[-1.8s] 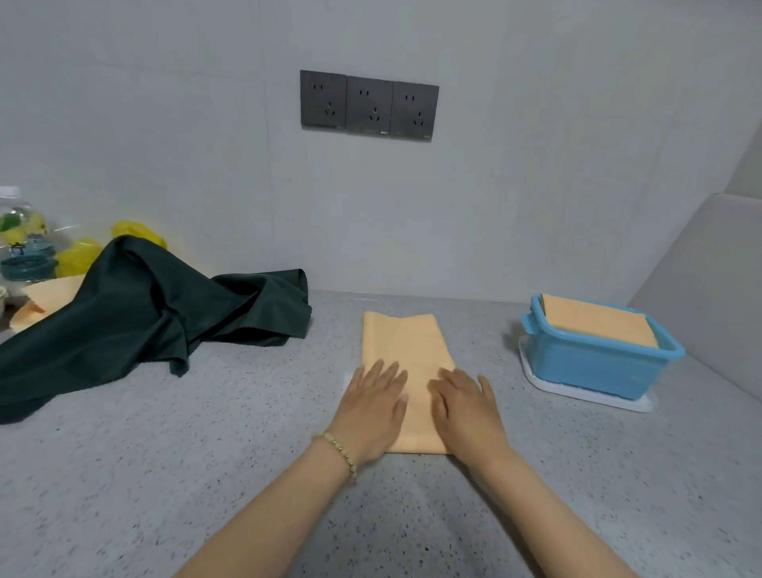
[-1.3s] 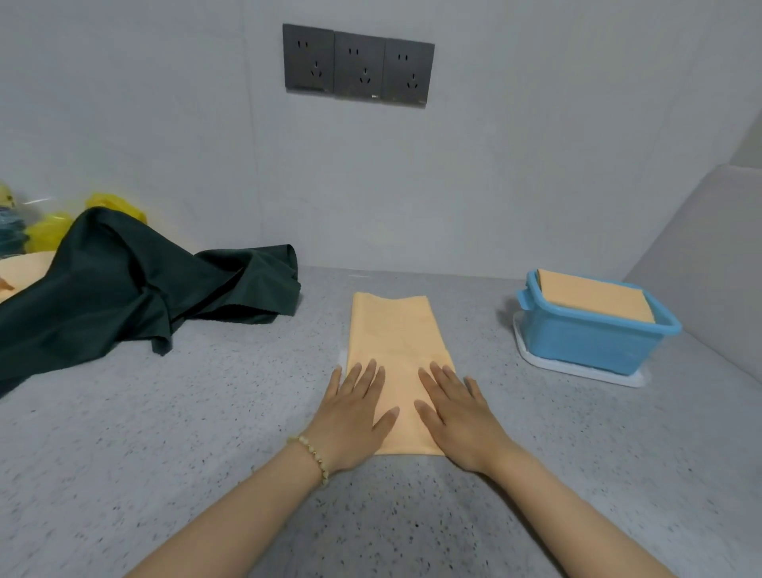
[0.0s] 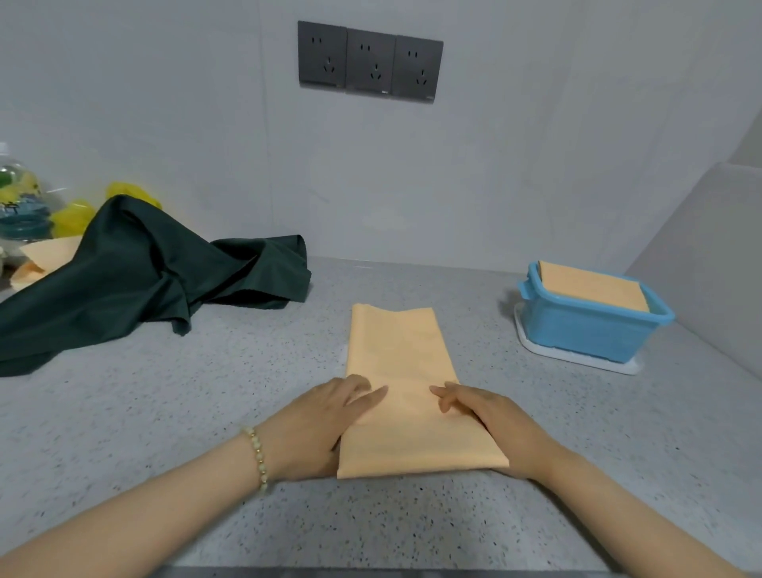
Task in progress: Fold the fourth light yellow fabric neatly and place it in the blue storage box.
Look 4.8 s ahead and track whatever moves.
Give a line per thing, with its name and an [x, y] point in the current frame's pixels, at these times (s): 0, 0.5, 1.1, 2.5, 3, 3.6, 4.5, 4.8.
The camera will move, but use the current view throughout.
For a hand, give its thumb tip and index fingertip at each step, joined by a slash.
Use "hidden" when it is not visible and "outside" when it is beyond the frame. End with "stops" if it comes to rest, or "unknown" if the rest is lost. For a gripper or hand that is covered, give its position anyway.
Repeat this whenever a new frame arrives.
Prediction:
light yellow fabric: [407, 389] [398, 333] [398, 345] [395, 359] [404, 404] [403, 399] [403, 369] [394, 372]
left hand: [356, 441]/[388, 382] [360, 323]/[341, 357] [360, 351]/[354, 365] [384, 345]/[372, 319] [383, 409]/[400, 388] [357, 432]/[365, 388] [362, 374]/[345, 395] [366, 376]/[344, 394]
right hand: [443, 454]/[442, 411] [432, 348]/[451, 365] [445, 338]/[448, 352] [401, 350]/[415, 325] [434, 435]/[416, 392] [458, 450]/[441, 404] [464, 370]/[466, 372] [389, 356]/[391, 329]

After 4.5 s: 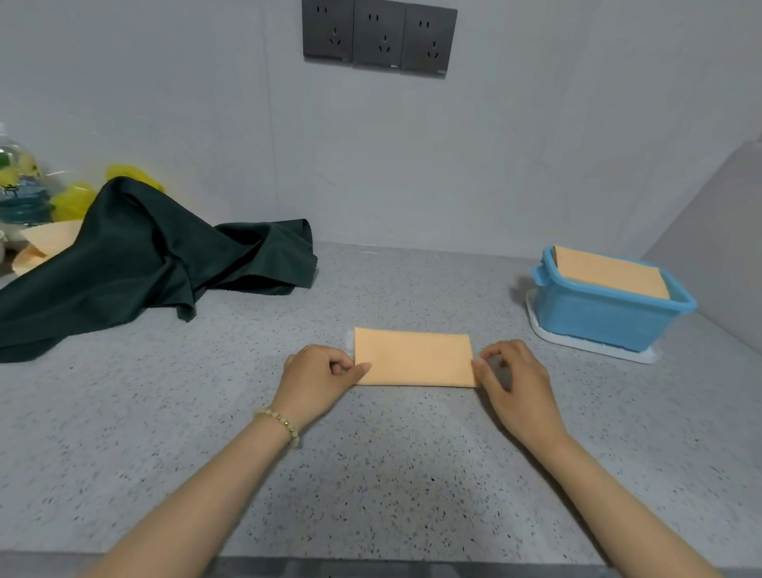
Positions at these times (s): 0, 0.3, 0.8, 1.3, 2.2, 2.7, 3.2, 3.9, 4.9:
light yellow fabric: [413, 358] [403, 360] [413, 365] [417, 368] [440, 353] [517, 306] [585, 269] [571, 295] [610, 274]
left hand: [371, 362]/[354, 383] [375, 364]/[353, 382] [393, 358]/[394, 327] [392, 360]/[391, 330] [415, 341]/[411, 364] [518, 249]/[515, 252] [561, 250]/[560, 230] [561, 272]/[545, 262] [290, 280]/[273, 243]
right hand: [477, 358]/[478, 361] [399, 344]/[400, 316] [400, 355]/[398, 329] [440, 359]/[442, 330] [436, 364]/[435, 352] [546, 322]/[538, 309] [646, 261]/[659, 244] [622, 286]/[625, 278] [358, 283]/[352, 260]

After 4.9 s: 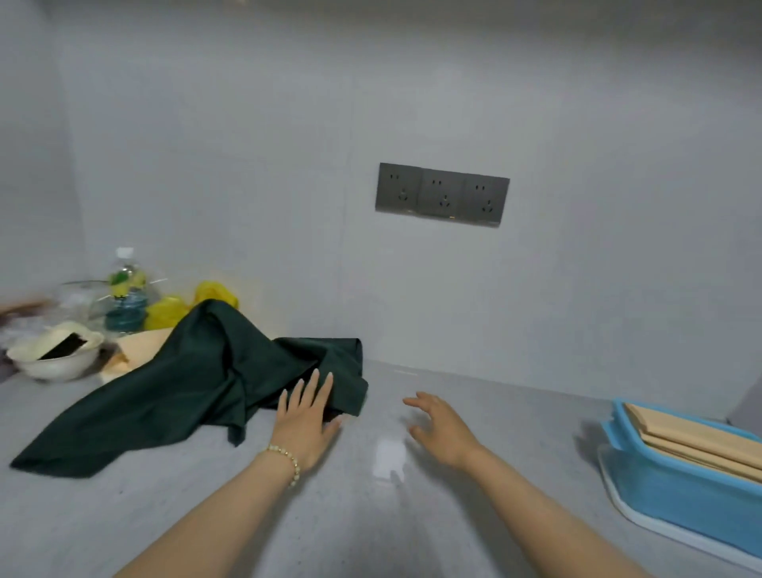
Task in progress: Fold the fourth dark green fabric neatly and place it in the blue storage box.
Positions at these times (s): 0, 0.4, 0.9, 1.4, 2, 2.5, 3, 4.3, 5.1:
dark green fabric: [319, 372] [324, 375] [426, 432] [448, 488] [416, 471] [453, 545] outside hidden outside
dark green fabric: [179, 387] [179, 387] [202, 459] [190, 490] [173, 446] [193, 448] [200, 472] [142, 395] [217, 437]
left hand: [339, 409]/[328, 369] [309, 396]/[312, 355] [482, 502]/[482, 450] [361, 460]/[347, 420] [311, 401]/[299, 384] [331, 404]/[323, 388] [487, 505]/[471, 502] [262, 375]/[251, 357] [477, 499]/[464, 470]
right hand: [408, 421]/[403, 393] [382, 428]/[387, 392] [492, 397]/[488, 385] [414, 459]/[424, 428] [380, 435]/[391, 409] outside/[502, 529] [588, 563]/outside [277, 398]/[278, 380] [535, 528]/[539, 480]

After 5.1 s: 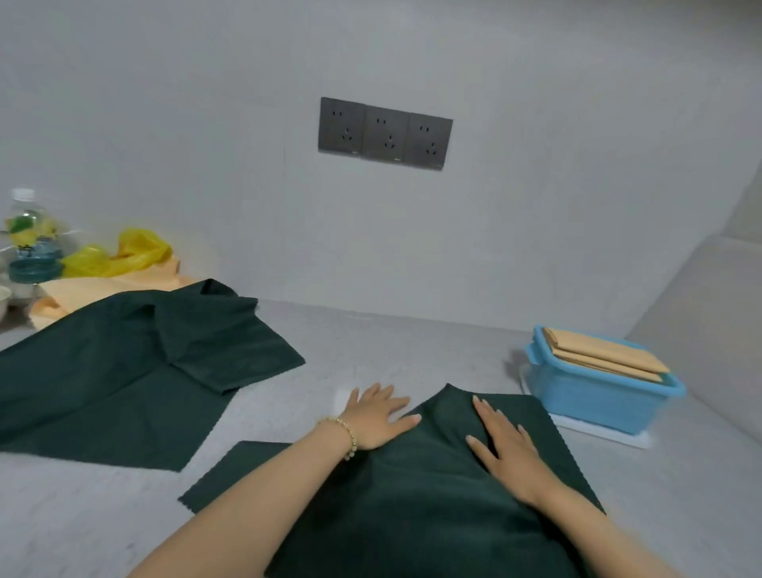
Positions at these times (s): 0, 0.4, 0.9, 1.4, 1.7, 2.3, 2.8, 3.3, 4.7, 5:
dark green fabric: [423, 495] [411, 513] [410, 497] [395, 501] [376, 478] [371, 425] [403, 389] [390, 327] [385, 409] [380, 414]
left hand: [419, 415]/[409, 395] [409, 394]/[412, 390] [433, 537]/[439, 506] [422, 444]/[413, 432] [402, 407]/[392, 419] [373, 384]/[358, 391] [439, 283]/[446, 285] [399, 227]/[396, 219] [368, 411]/[356, 378] [401, 474]/[383, 420]
right hand: [467, 433]/[473, 396] [480, 412]/[471, 403] [536, 432]/[519, 438] [416, 413]/[425, 409] [449, 355]/[452, 356] [488, 282]/[478, 282] [446, 225]/[441, 228] [499, 188]/[482, 197] [420, 397]/[424, 374] [419, 421]/[421, 392]

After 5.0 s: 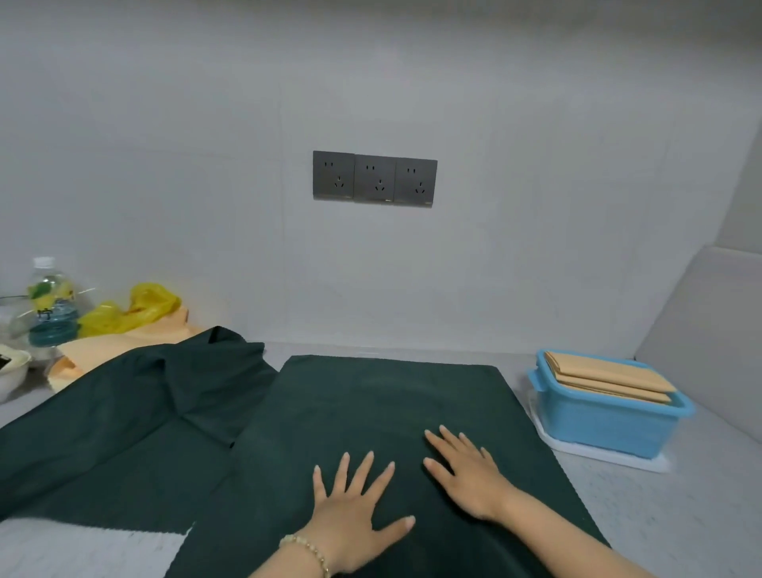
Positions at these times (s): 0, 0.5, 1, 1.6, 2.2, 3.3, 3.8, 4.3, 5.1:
dark green fabric: [387, 453] [396, 472] [393, 471] [416, 567] [407, 511] [398, 500] [405, 505] [411, 504] [393, 499]
left hand: [411, 516]/[391, 459] outside/[415, 501] outside/[398, 531] outside [328, 489]/[317, 479] [371, 528]/[356, 479] [293, 508]/[275, 467] [336, 457]/[326, 429] [336, 403]/[314, 401]
right hand: [426, 458]/[427, 427] [505, 550]/[489, 496] outside/[438, 532] outside [484, 494]/[494, 497] [386, 533]/[381, 489] [538, 520]/[551, 484] [487, 468]/[491, 431] [455, 412]/[474, 414]

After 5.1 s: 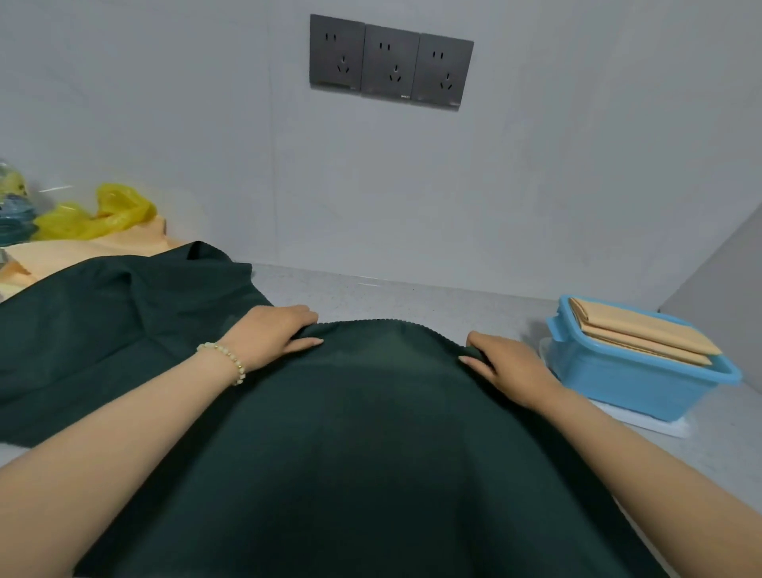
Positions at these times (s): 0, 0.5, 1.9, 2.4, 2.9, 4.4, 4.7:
dark green fabric: [381, 441] [391, 507] [390, 497] [382, 501] [384, 493] [379, 458] [361, 448]
left hand: [324, 336]/[300, 332] [270, 486]/[265, 483] [366, 451]/[367, 407] [350, 453]/[359, 408] [350, 454]/[358, 409] [296, 425]/[307, 395] [302, 427]/[307, 400]
right hand: [459, 356]/[481, 360] [533, 503]/[526, 488] [410, 434]/[408, 400] [373, 474]/[382, 425] [518, 483]/[525, 440] [332, 516]/[318, 481] [398, 469]/[376, 451]

